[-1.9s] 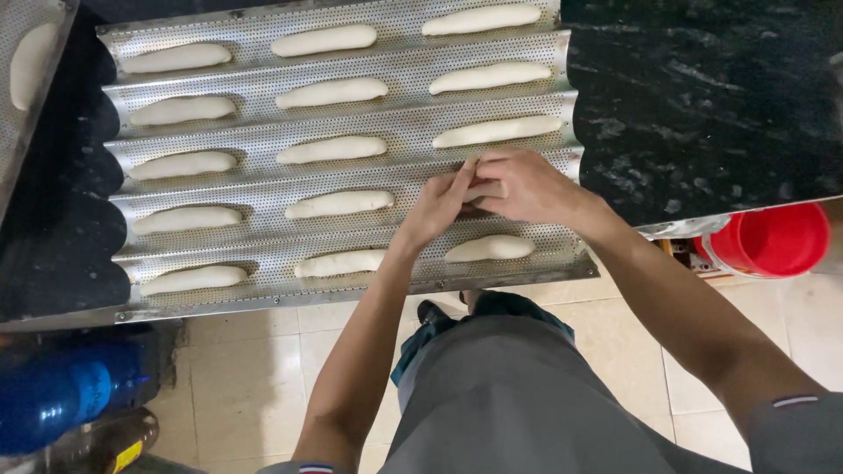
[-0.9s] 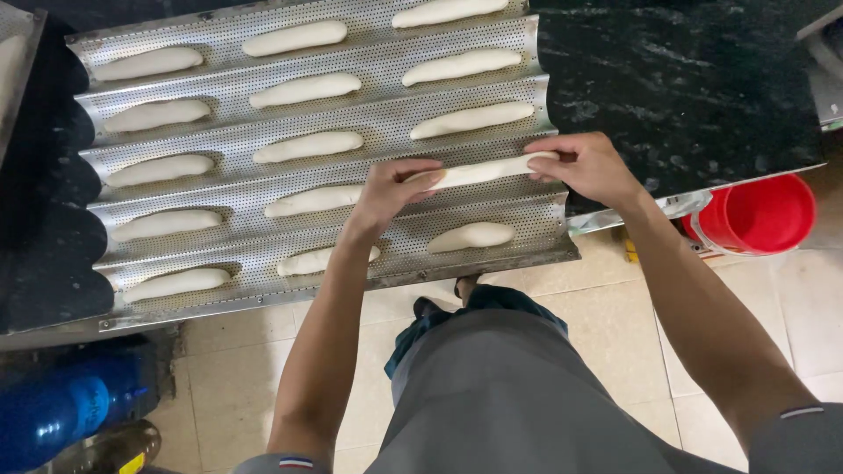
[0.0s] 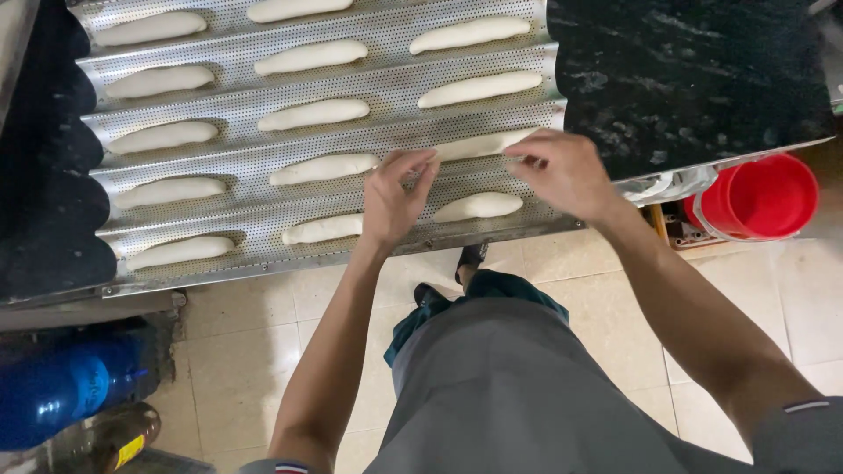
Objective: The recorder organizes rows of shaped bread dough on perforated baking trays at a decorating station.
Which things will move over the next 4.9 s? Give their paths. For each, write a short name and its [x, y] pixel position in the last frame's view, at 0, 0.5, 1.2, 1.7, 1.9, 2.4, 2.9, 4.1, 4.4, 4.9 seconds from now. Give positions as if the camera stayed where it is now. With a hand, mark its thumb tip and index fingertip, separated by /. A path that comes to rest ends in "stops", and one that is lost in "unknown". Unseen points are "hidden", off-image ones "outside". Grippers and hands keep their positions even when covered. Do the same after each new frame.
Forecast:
shaped dough roll: [478, 207] [482, 206] [482, 180] [488, 183] [489, 181] [498, 205] stops
perforated metal baguette tray: [12, 46] [12, 46] [12, 46] [12, 46] [12, 46] [12, 46] [12, 46] outside outside [166, 155]
shaped dough roll: hidden hidden hidden hidden hidden hidden outside outside outside [73, 64]
shaped dough roll: hidden hidden hidden hidden hidden hidden outside outside outside [130, 131]
shaped dough roll: hidden hidden hidden hidden hidden hidden outside outside outside [168, 197]
shaped dough roll: hidden hidden hidden hidden hidden outside outside outside outside [237, 254]
left hand: [435, 169]/[432, 153] [471, 179]/[475, 192] [451, 183]/[454, 174] [436, 198]/[431, 188] [436, 200]/[428, 185] [437, 207]/[435, 190] [110, 254]/[123, 226] outside outside [86, 348]/[98, 311]
right hand: [510, 167]/[506, 151] [483, 221]/[476, 193] [527, 175]/[519, 161] [543, 181]/[543, 167] [546, 181]/[545, 162] [550, 176]/[545, 157] [294, 142]/[281, 135] [28, 117]/[45, 114] [35, 136]/[46, 129] [370, 221]/[359, 204]

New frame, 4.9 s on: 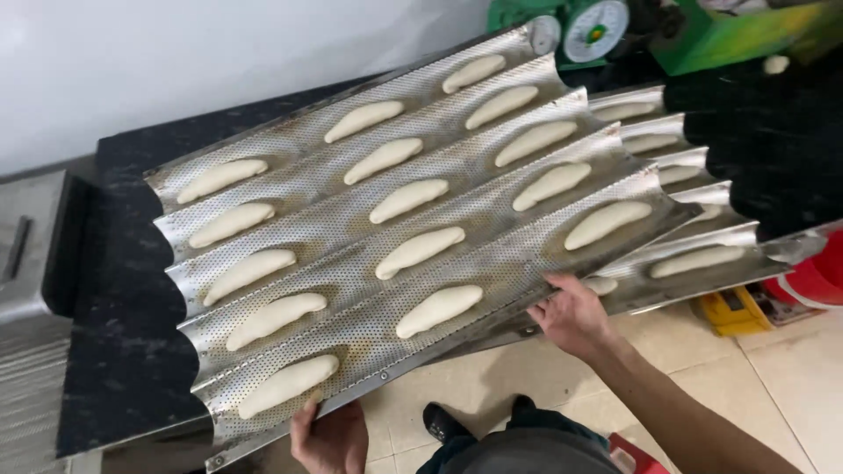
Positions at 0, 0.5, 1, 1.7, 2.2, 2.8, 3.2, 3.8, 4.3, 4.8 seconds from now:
perforated metal baguette tray: [415, 221] [583, 200] [595, 206] [570, 206] [557, 200] [557, 217] [548, 217] [535, 223] stops
shaped dough roll: [220, 179] [461, 114] [477, 126] [422, 145] [405, 131] [412, 135] [405, 137] [385, 152] [362, 156] [373, 149]
shaped dough roll: [230, 224] [451, 153] [468, 165] [418, 182] [407, 171] [409, 179] [399, 184] [385, 200] stops
shaped dough roll: [249, 274] [444, 196] [462, 210] [418, 225] [414, 214] [415, 223] [407, 227] [388, 235] stops
shaped dough roll: [275, 319] [449, 241] [469, 250] [429, 266] [429, 256] [427, 267] [422, 271] [404, 275] stops
shaped dough roll: [288, 384] [444, 297] [468, 307] [430, 320] [431, 310] [426, 323] [425, 327] [407, 330] stops
shaped dough roll: [364, 120] [541, 100] [556, 106] [534, 119] [532, 113] [534, 122] [518, 125] [515, 138] stops
shaped dough roll: [382, 159] [571, 136] [580, 144] [543, 157] [539, 152] [546, 158] [534, 158] [516, 165] stops
shaped dough roll: [408, 200] [587, 176] [599, 184] [562, 196] [549, 194] [563, 194] [563, 183] [479, 161] stops
shaped dough roll: [419, 250] [582, 221] [596, 230] [562, 242] [559, 239] [560, 247] [553, 246] [510, 248] stops
shaped dough roll: [439, 309] [577, 276] [595, 284] [566, 296] [567, 292] [567, 298] [564, 298] [535, 303] stops
left hand: [306, 403]/[308, 372] [451, 313]/[457, 302] [483, 320]/[489, 313] [447, 337]/[472, 359] [351, 223]/[347, 227] [383, 196]/[372, 195] [365, 206]/[349, 212] [337, 201]/[323, 219] [347, 136]/[353, 145] [366, 160]/[366, 150]
right hand: [551, 275]/[535, 264] [694, 277]/[686, 273] [715, 280]/[689, 312] [651, 316]/[655, 339] [540, 159]/[538, 160] [740, 143]/[749, 168] [721, 138]/[723, 162] [449, 148]/[448, 136] [362, 160]/[362, 154] [385, 154]/[376, 141]

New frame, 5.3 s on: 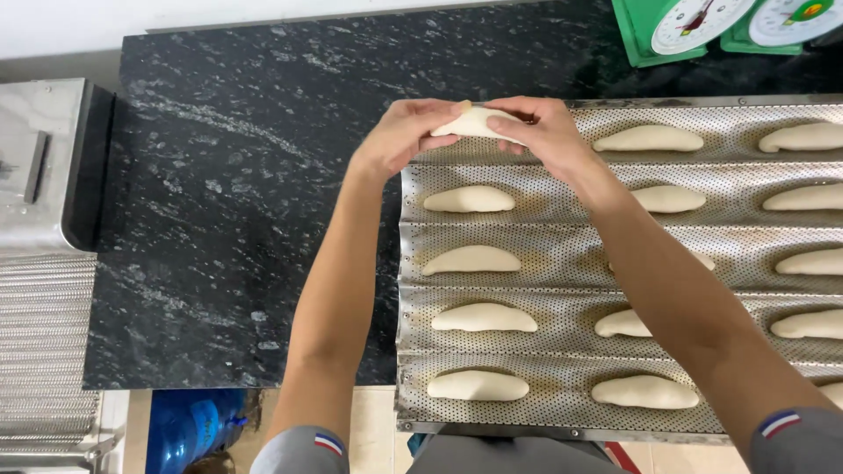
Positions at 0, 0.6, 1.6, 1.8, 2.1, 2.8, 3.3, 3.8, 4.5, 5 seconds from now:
shaped dough roll: [474, 124] [475, 142] [485, 137] stops
shaped dough roll: [469, 200] [469, 200] [483, 193] [475, 177] [484, 180] [486, 191] stops
shaped dough roll: [472, 259] [472, 259] [472, 259] [472, 259] [472, 259] [472, 259] [472, 259] [486, 239] [495, 238] [497, 242]
left hand: [457, 110]/[466, 109] [429, 139]/[425, 130] [481, 183]/[471, 182] [477, 181]/[471, 166] [453, 176]/[455, 166] [435, 191]/[431, 171] [444, 206]/[441, 194] [486, 228]/[476, 225] [455, 228]/[458, 218] [448, 240]/[448, 232]
right hand: [490, 123]/[482, 109] [510, 151]/[510, 130] [490, 205]/[484, 176] [496, 193]/[489, 172] [519, 179]/[513, 166] [539, 191]/[537, 178] [465, 249]/[469, 239] [497, 256]/[494, 231] [534, 235]/[529, 217] [545, 238]/[542, 222]

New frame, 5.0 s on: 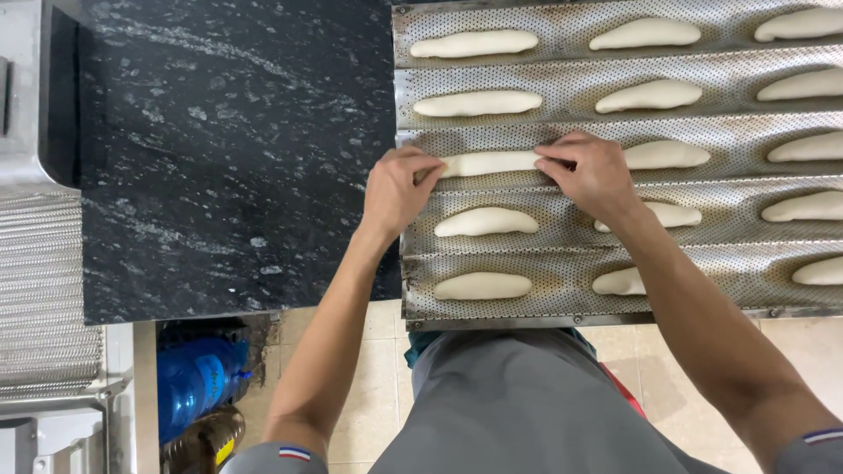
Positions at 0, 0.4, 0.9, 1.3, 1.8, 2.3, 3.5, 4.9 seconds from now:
shaped dough roll: [486, 221] [486, 221] [495, 218] [505, 197] [484, 205] [487, 199] [488, 164] [488, 164]
shaped dough roll: [482, 286] [482, 286] [482, 286] [482, 286] [482, 286] [482, 286] [501, 238] [475, 245]
left hand: [436, 173]/[436, 164] [444, 191]/[444, 179] [490, 207]/[481, 201] [490, 188]/[492, 167] [431, 202]/[426, 191] [437, 205]/[436, 193] [487, 232]/[489, 213] [549, 130]/[547, 116]
right hand: [538, 166]/[536, 150] [466, 225]/[462, 204] [505, 230]/[499, 199] [512, 200]/[502, 173] [526, 204]/[529, 185] [540, 200]/[537, 182] [516, 238]/[506, 213] [634, 68]/[631, 53]

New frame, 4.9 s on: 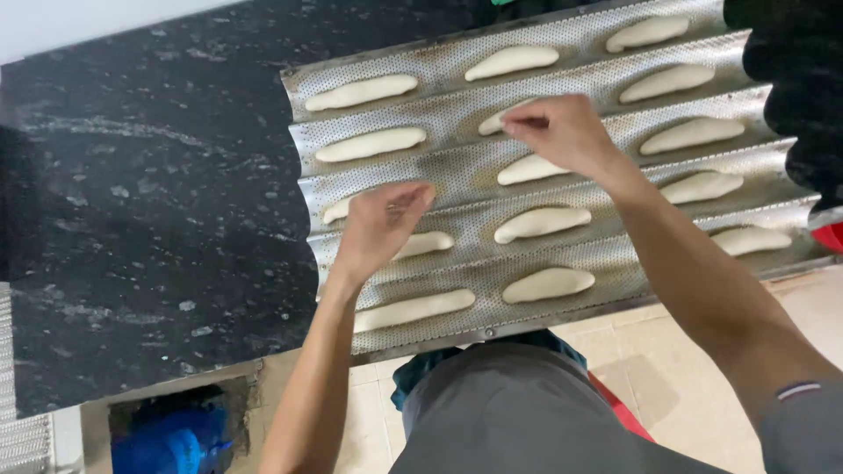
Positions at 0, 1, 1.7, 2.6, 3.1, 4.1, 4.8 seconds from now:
shaped dough roll: [511, 61] [535, 11] [531, 41] [511, 40] stops
shaped dough roll: [503, 120] [503, 120] [503, 120] [525, 102] [526, 85] [519, 95] [519, 90]
shaped dough roll: [532, 169] [532, 169] [532, 169] [532, 169] [532, 169] [532, 169] [517, 156]
left hand: [429, 200]/[430, 185] [529, 0]/outside [482, 47]/[474, 46] [516, 63]/[528, 94] [517, 78]/[515, 68] [468, 113]/[463, 107] [505, 132]/[507, 146]
right hand: [507, 129]/[503, 117] [548, 18]/[542, 2] [570, 44]/[569, 26] [529, 108]/[521, 86] [546, 92]/[535, 68] [567, 97]/[563, 81] [520, 164]/[512, 152]

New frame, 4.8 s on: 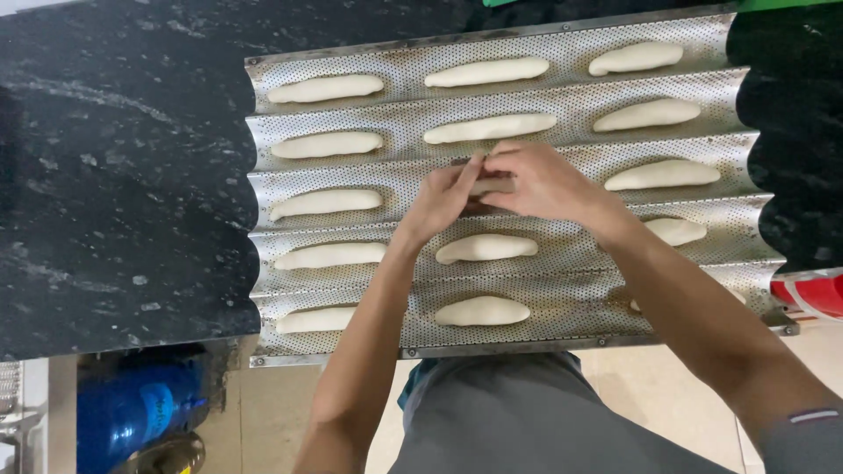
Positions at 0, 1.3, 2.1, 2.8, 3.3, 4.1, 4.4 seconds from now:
shaped dough roll: [489, 187] [492, 185] [473, 196] stops
shaped dough roll: [486, 248] [486, 248] [453, 243] [487, 212] [483, 220] [484, 209] [484, 209]
shaped dough roll: [482, 312] [482, 312] [482, 312] [482, 312] [482, 312] [482, 312] [460, 284]
left hand: [479, 161]/[483, 173] [434, 188]/[423, 176] [439, 223]/[437, 214] [478, 212]/[478, 189] [438, 223]/[439, 208] [442, 240]/[441, 227] [455, 247]/[457, 249]
right hand: [492, 196]/[486, 182] [553, 182]/[555, 163] [464, 248]/[458, 235] [516, 218]/[505, 191] [527, 221]/[528, 202] [468, 272]/[464, 252] [469, 282]/[463, 265]

